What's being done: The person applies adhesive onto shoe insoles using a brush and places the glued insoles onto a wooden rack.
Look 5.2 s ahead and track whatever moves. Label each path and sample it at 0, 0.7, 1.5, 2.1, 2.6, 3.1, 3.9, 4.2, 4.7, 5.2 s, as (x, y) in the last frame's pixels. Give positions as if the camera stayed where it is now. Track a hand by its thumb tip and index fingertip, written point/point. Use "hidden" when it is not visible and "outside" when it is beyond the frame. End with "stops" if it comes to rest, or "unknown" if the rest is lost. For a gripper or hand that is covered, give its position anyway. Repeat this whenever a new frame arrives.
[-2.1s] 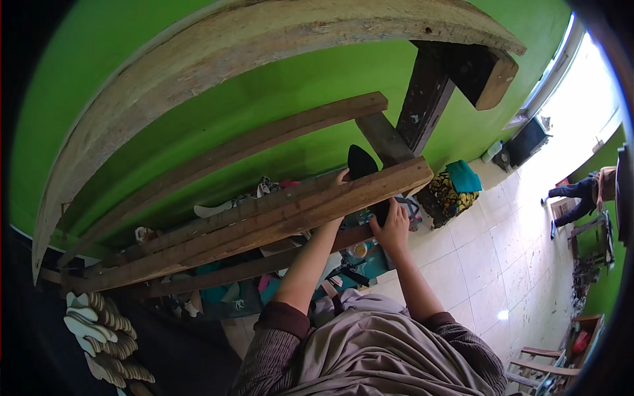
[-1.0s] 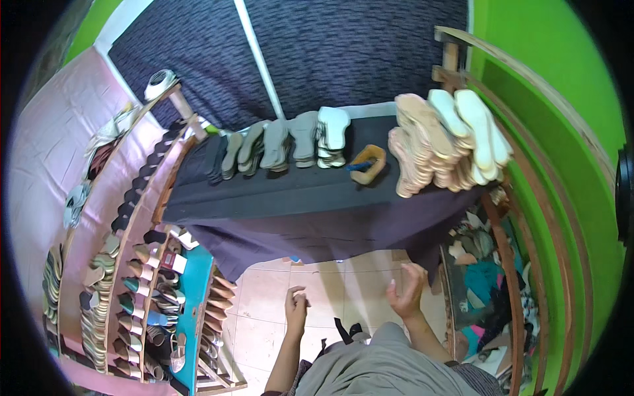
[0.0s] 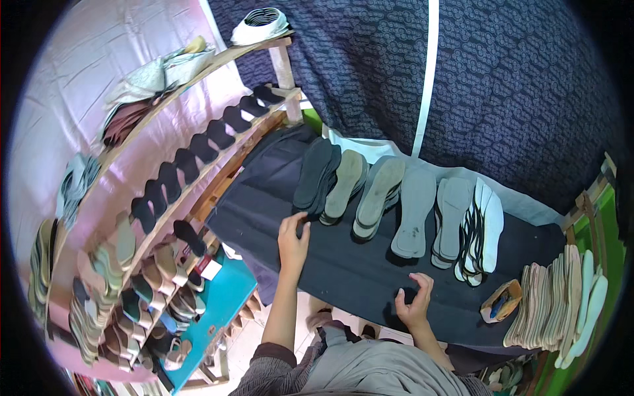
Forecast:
black insole: (312, 173) (317, 172) (431, 313) (447, 305) (458, 270) (453, 259) (463, 281) (462, 280) (460, 280) (459, 273)
blue-handled brush: (498, 305) (498, 305) (498, 305) (498, 305) (498, 304) (513, 308) (488, 284) (492, 283) (476, 299) (471, 303)
left hand: (306, 224)/(303, 215) (309, 211)/(312, 194) (356, 355)/(364, 354) (451, 308)/(459, 304) (452, 255)/(470, 284) (444, 243)/(464, 271) (452, 258)/(469, 294) (452, 259)/(468, 293) (444, 256)/(468, 281) (446, 253)/(469, 281)
right hand: (403, 291)/(412, 275) (377, 298)/(396, 290) (446, 315)/(434, 288) (470, 370)/(466, 368) (484, 314)/(494, 301) (513, 309)/(516, 306) (482, 310)/(483, 299) (484, 310)/(487, 297) (468, 324)/(469, 315) (458, 330)/(463, 320)

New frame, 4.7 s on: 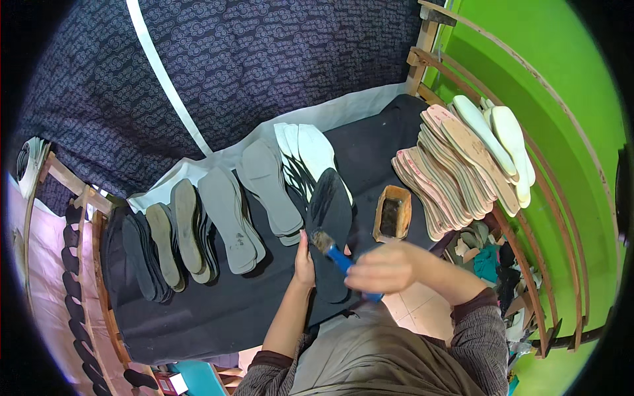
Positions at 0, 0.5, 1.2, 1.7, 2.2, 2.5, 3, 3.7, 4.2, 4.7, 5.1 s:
black insole: (329, 234) (320, 231) (313, 230) (314, 229) (318, 229) (316, 228) (312, 229) (314, 229) stops
blue-handled brush: (344, 263) (341, 273) (365, 242) (347, 239) (325, 257) (329, 259) (328, 254) (344, 271) (337, 263) (348, 279) (360, 272)
left hand: (291, 230)/(335, 231) (287, 230)/(334, 233) (277, 234)/(323, 228) (271, 237)/(320, 222) (262, 244)/(314, 222) (262, 244)/(322, 222) (257, 244)/(312, 218) (288, 230)/(328, 228) (296, 237)/(334, 228) (289, 234)/(334, 230) (290, 230)/(332, 225)
right hand: (364, 284)/(353, 281) (359, 298)/(350, 291) (375, 266)/(367, 253) (360, 270)/(350, 260) (343, 279)/(332, 272) (344, 280)/(334, 270) (346, 274)/(336, 267) (355, 292)/(346, 284) (348, 292)/(341, 281) (356, 298)/(355, 288) (361, 288)/(362, 275)

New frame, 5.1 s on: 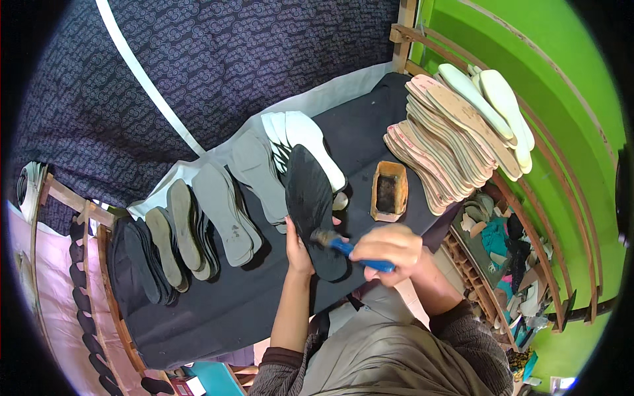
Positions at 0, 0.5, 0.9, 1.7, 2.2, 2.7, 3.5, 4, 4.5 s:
black insole: (312, 211) (320, 214) (323, 216) (333, 216) (332, 218) (329, 219) (312, 214) (288, 213) (279, 214)
blue-handled brush: (352, 250) (358, 256) (375, 226) (359, 260) (380, 190) (387, 197) (344, 236) (336, 258) (343, 273)
left hand: (283, 217)/(326, 208) (287, 216)/(330, 208) (296, 220)/(337, 214) (304, 217)/(339, 207) (304, 221)/(345, 216) (302, 221)/(341, 213) (276, 220)/(309, 201) (268, 219)/(304, 207) (253, 225)/(286, 201)
right hand: (357, 268)/(356, 254) (375, 278)/(361, 265) (385, 253)/(378, 235) (383, 277)/(366, 270) (402, 209)/(389, 196) (401, 210)/(393, 197) (355, 261)/(349, 252) (350, 277)/(343, 272) (354, 288)/(345, 283)

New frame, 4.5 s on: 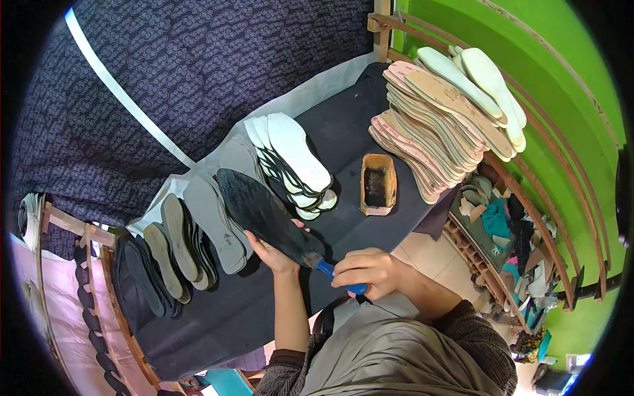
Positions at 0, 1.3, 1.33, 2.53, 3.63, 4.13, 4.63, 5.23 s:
black insole: (267, 219) (297, 212) (298, 212) (294, 213) (284, 220) (283, 218) (272, 218) (305, 217)
blue-handled brush: (334, 272) (352, 275) (351, 275) (330, 264) (347, 272) (354, 277) (377, 261) (387, 201)
left hand: (244, 232)/(273, 205) (276, 221)/(304, 209) (274, 221)/(303, 209) (268, 228)/(303, 212) (257, 229)/(285, 209) (255, 229)/(287, 210) (245, 234)/(270, 210) (267, 228)/(302, 210)
right hand: (347, 287)/(336, 283) (353, 285)/(348, 279) (353, 282)/(348, 275) (330, 273)/(331, 260) (357, 291)/(349, 279) (366, 293)/(357, 285) (393, 275)/(385, 269) (400, 218)/(388, 197)

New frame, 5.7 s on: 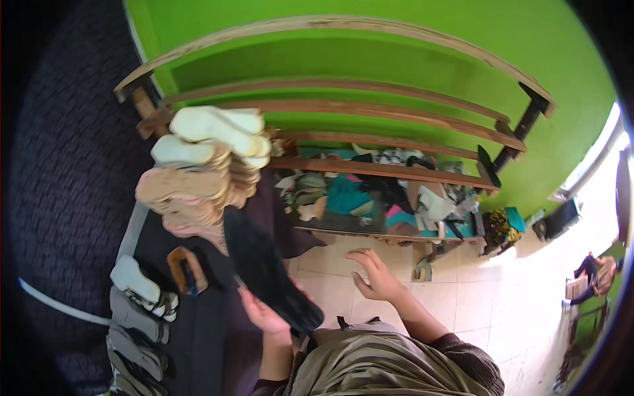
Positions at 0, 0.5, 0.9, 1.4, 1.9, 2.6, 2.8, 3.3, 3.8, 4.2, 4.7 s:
black insole: (266, 271) (439, 233) (460, 195) (470, 169) (475, 165) stops
left hand: (239, 287)/(273, 266) (419, 233)/(416, 223) (446, 195)/(439, 189) (454, 170)/(450, 169) (463, 168)/(458, 162) (409, 217)/(411, 220) (384, 269)/(386, 270) (300, 353)/(298, 349) outside outside outside
right hand: (355, 276)/(347, 255) (431, 289)/(453, 257) (457, 238)/(472, 217) (473, 193)/(484, 180) (478, 192)/(487, 182) (466, 219)/(467, 207) (446, 238)/(444, 225) (346, 280)/(335, 267) (204, 363)/(186, 351) (194, 348)/(180, 338) (196, 349)/(180, 339)

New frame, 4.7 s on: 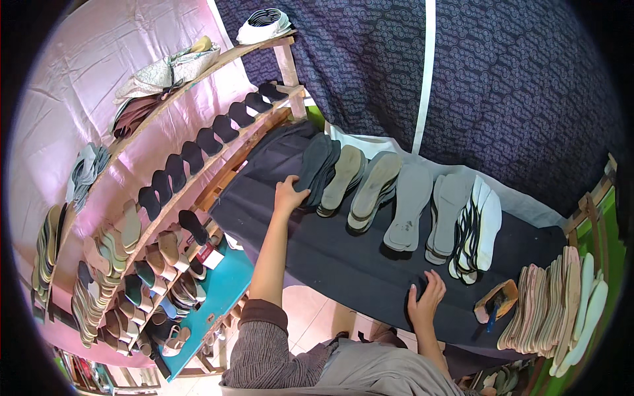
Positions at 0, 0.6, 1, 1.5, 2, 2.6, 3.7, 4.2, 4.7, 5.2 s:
black insole: (312, 165) (313, 216) (408, 282) (427, 287) (435, 293) (437, 293) (438, 295) (435, 294) (429, 291) (431, 289)
blue-handled brush: (493, 311) (493, 311) (493, 311) (493, 315) (502, 318) (479, 314) (470, 282) (470, 291) (463, 303) (445, 316)
left hand: (310, 192)/(295, 179) (318, 248)/(301, 226) (380, 319)/(379, 294) (420, 278)/(435, 278) (418, 279)/(441, 290) (423, 281)/(443, 292) (423, 284)/(443, 300) (421, 282)/(441, 292) (412, 281)/(432, 288) (417, 282)/(436, 284)
right hand: (414, 289)/(427, 274) (423, 291)/(430, 281) (397, 304)/(405, 297) (473, 329)/(499, 320) (508, 317)/(510, 314) (474, 335)/(484, 325) (466, 303)/(468, 296) (464, 314)/(465, 307) (457, 323)/(459, 316) (445, 330)/(449, 323)

